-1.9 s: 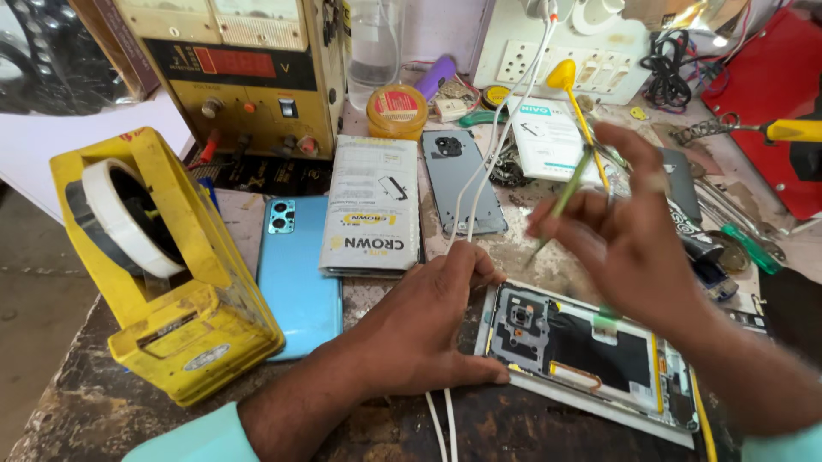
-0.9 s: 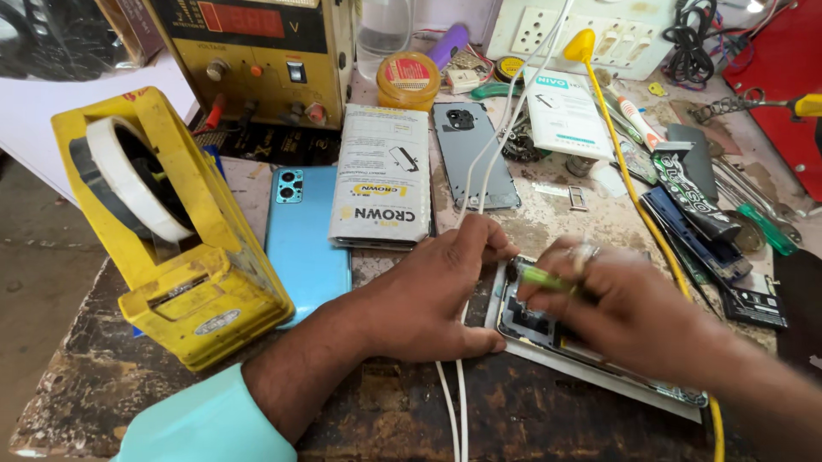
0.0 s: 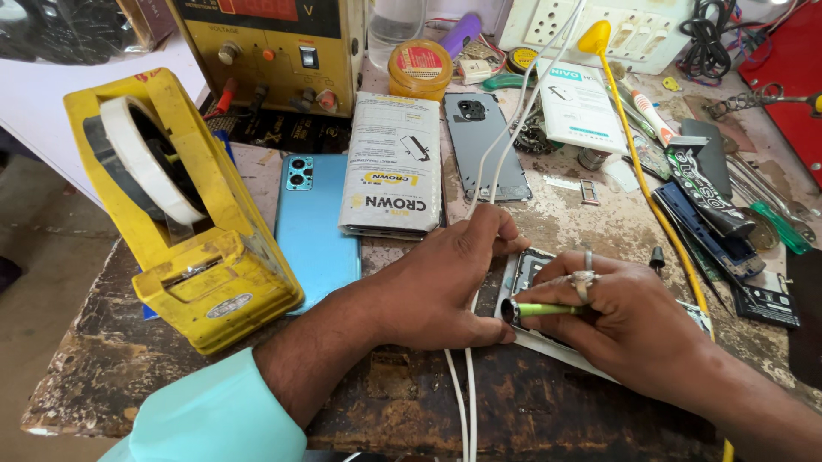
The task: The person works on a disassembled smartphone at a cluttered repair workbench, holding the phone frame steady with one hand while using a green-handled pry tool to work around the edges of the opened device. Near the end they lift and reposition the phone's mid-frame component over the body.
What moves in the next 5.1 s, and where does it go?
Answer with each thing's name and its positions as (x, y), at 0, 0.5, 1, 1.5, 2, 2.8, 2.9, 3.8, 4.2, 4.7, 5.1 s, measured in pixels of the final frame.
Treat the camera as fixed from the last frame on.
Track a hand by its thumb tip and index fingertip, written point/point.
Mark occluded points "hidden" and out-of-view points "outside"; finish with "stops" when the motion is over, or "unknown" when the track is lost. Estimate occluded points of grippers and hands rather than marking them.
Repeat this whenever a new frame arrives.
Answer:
green precision screwdriver: (552, 309) (570, 240) (537, 274) (524, 277) (515, 274) (518, 259) (513, 258) (497, 291) (467, 286) (458, 273) (445, 287)
opened smartphone body: (604, 314) (559, 294) (540, 313) (533, 317) (531, 311) (528, 302) (523, 302) (513, 317) (501, 318) (482, 306) (480, 311)
left hand: (508, 336)/(506, 239) (479, 316)/(478, 231) (462, 332)/(464, 247) (457, 338)/(459, 251) unknown
right hand: (535, 325)/(512, 306) (557, 257)/(559, 232) (524, 295)/(567, 241) (512, 298)/(563, 247) (505, 294)/(557, 245) (505, 278)/(554, 224) (502, 276)/(554, 226) (489, 316)/(525, 266) (459, 315)/(495, 264) (441, 299)/(469, 250) (438, 310)/(474, 264)

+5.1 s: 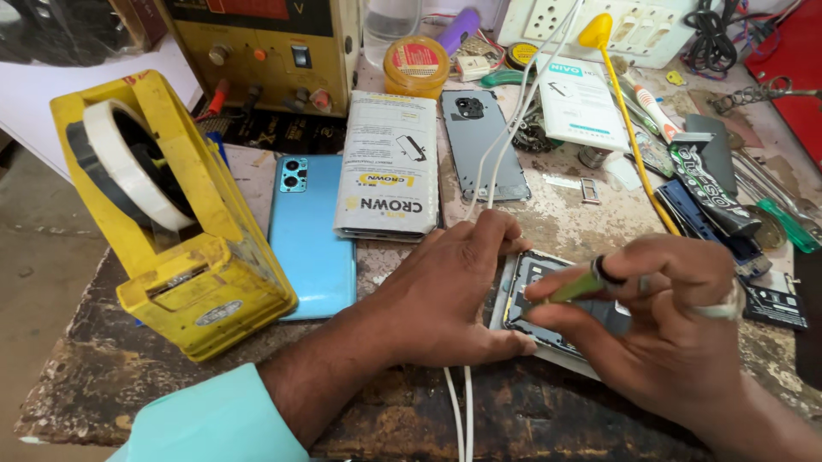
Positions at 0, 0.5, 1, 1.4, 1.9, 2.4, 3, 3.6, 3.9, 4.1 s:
green precision screwdriver: (568, 291) (556, 310) (546, 313) (550, 319) (537, 174) (500, 174) (560, 230) (548, 277) stops
opened smartphone body: (601, 318) (597, 334) (599, 319) (598, 321) (595, 334) (578, 323) (580, 322) (570, 323) stops
left hand: (525, 349)/(511, 241) (518, 361)/(509, 256) (516, 351)/(502, 245) (511, 349)/(495, 242) (505, 358)/(497, 252) (500, 368)/(489, 240) (501, 361)/(489, 243) (495, 363)/(484, 243) stops
right hand: (555, 321)/(617, 261) (553, 338)/(609, 288) (539, 336)/(614, 300) (522, 343)/(584, 300) (519, 191)/(523, 166) (485, 190)/(489, 184) (552, 241)/(557, 237) (533, 294)/(531, 276) (530, 292)/(529, 273) (526, 291)/(524, 273)

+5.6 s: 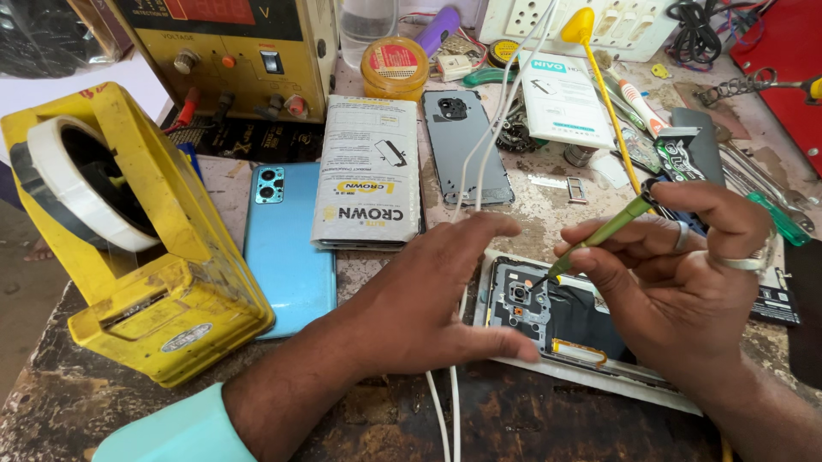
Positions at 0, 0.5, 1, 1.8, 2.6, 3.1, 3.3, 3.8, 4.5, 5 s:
green precision screwdriver: (596, 237) (604, 222) (656, 202) (783, 207) (751, 203) (747, 201) (744, 201) (730, 188) (596, 211) (586, 223)
opened smartphone body: (587, 322) (584, 315) (603, 319) (608, 314) (608, 314) (608, 314) (608, 314) (608, 314) (596, 310) (590, 310)
left hand: (522, 369)/(505, 237) (523, 295)/(524, 278) (542, 279)/(541, 263) (575, 203)/(560, 255) (573, 209)/(569, 258) (573, 211)/(568, 257) (577, 212)/(568, 260) (595, 242)/(584, 247) (528, 272)/(536, 267) (520, 272)/(529, 269)
right hand: (582, 255)/(651, 192) (590, 238)/(665, 178) (644, 218)/(737, 162) (756, 212)/(749, 200) (708, 213)/(706, 201) (711, 208)/(704, 195) (701, 208)/(695, 204) (688, 200)/(695, 187) (590, 230)/(646, 161) (576, 247)/(640, 183)

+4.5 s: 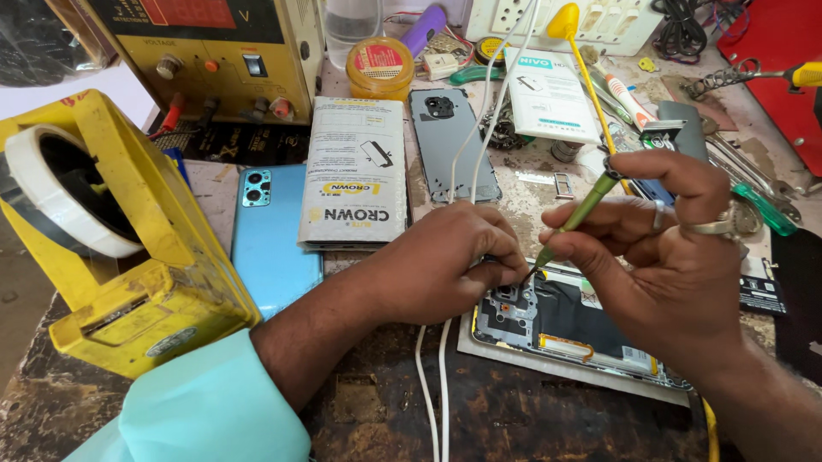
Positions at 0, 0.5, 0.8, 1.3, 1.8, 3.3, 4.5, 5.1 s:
green precision screwdriver: (573, 221) (563, 233) (556, 238) (548, 244) (572, 230) (563, 251) (507, 162) (523, 271)
left hand: (508, 282)/(517, 277) (500, 282)/(509, 279) (500, 283)/(510, 280) (498, 285)/(513, 281) (486, 347)/(486, 253) (490, 363)/(493, 233) (474, 360)/(479, 238) (479, 356)/(485, 232)
right hand: (568, 240)/(621, 170) (554, 256)/(615, 193) (550, 262)/(602, 199) (556, 271)/(591, 214) (551, 265)/(592, 198) (544, 286)/(605, 225) (490, 173)/(506, 166) (514, 298)/(513, 283)

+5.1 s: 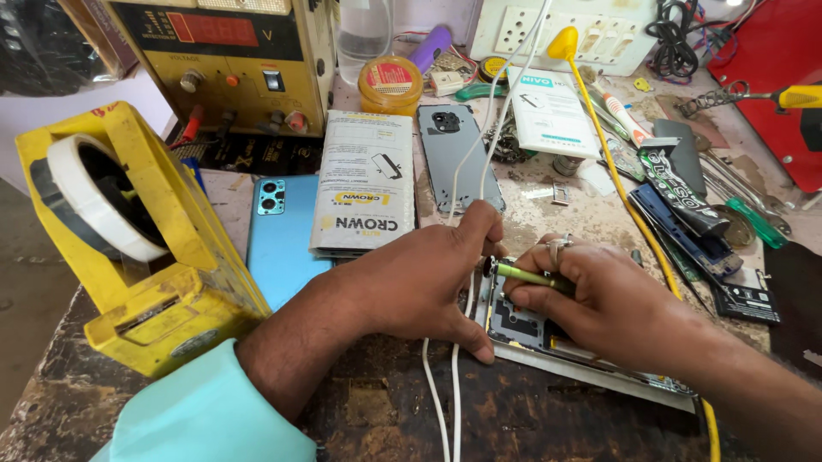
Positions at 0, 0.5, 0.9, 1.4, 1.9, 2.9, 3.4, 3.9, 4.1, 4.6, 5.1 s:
green precision screwdriver: (527, 276) (527, 286) (539, 251) (579, 258) (568, 264) (557, 253) (562, 256) (555, 257) (549, 265) (535, 244) (558, 255)
opened smartphone body: (588, 327) (589, 326) (589, 327) (584, 322) (583, 321) (577, 319) (573, 322) (574, 320) (574, 318) (581, 318) (590, 314)
right hand: (518, 302)/(516, 289) (510, 309)/(517, 301) (530, 274)/(520, 251) (567, 280)/(632, 217) (559, 290)/(621, 230) (544, 281)/(586, 224) (550, 279)/(595, 221) (546, 283)/(571, 239) (541, 289)/(599, 229) (537, 282)/(559, 222) (561, 281)/(590, 226)

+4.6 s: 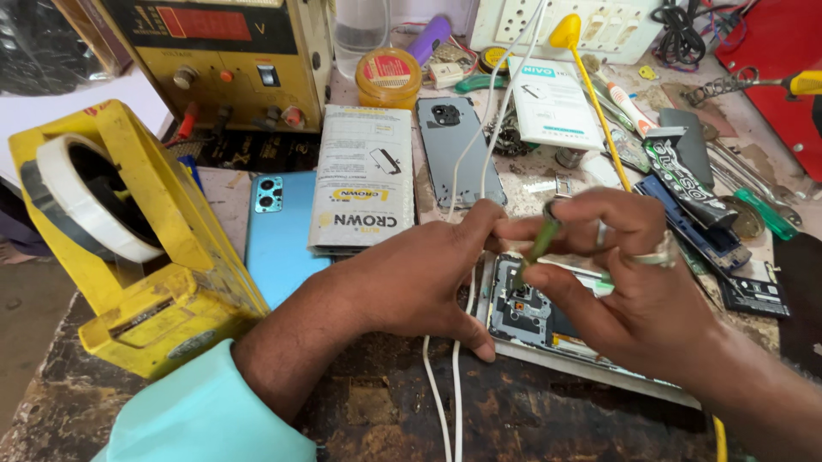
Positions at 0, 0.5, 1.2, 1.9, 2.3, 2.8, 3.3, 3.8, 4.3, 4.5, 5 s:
green precision screwdriver: (539, 244) (564, 255) (557, 257) (611, 184) (560, 144) (535, 145) (500, 162) (597, 167) (647, 233) (734, 245) (742, 311)
opened smartphone body: (588, 321) (595, 317) (601, 319) (608, 322) (605, 318) (604, 317) (598, 311) (605, 326) (625, 340) (618, 338) (597, 346)
white charging cable: (467, 203) (471, 200) (473, 203) (468, 206) (460, 199) (455, 198) (451, 195) (482, 209) (510, 227) (500, 227) (490, 228)
left hand: (487, 356)/(497, 237) (494, 357)/(490, 235) (504, 372)/(491, 263) (504, 369)/(478, 266) (493, 356)/(465, 246) (492, 355)/(456, 251) (489, 353)/(452, 257) (569, 410)/(570, 242) (597, 382)/(592, 276) (529, 311)/(473, 275) (627, 446)/(611, 304)
right hand: (542, 284)/(565, 221) (568, 282)/(598, 225) (557, 289)/(599, 225) (604, 202)/(671, 111) (549, 152)/(526, 139) (514, 162)/(511, 159) (482, 187)/(479, 176) (578, 185)/(584, 161) (638, 251)/(651, 240) (704, 256)/(709, 261) (716, 325)/(698, 321)

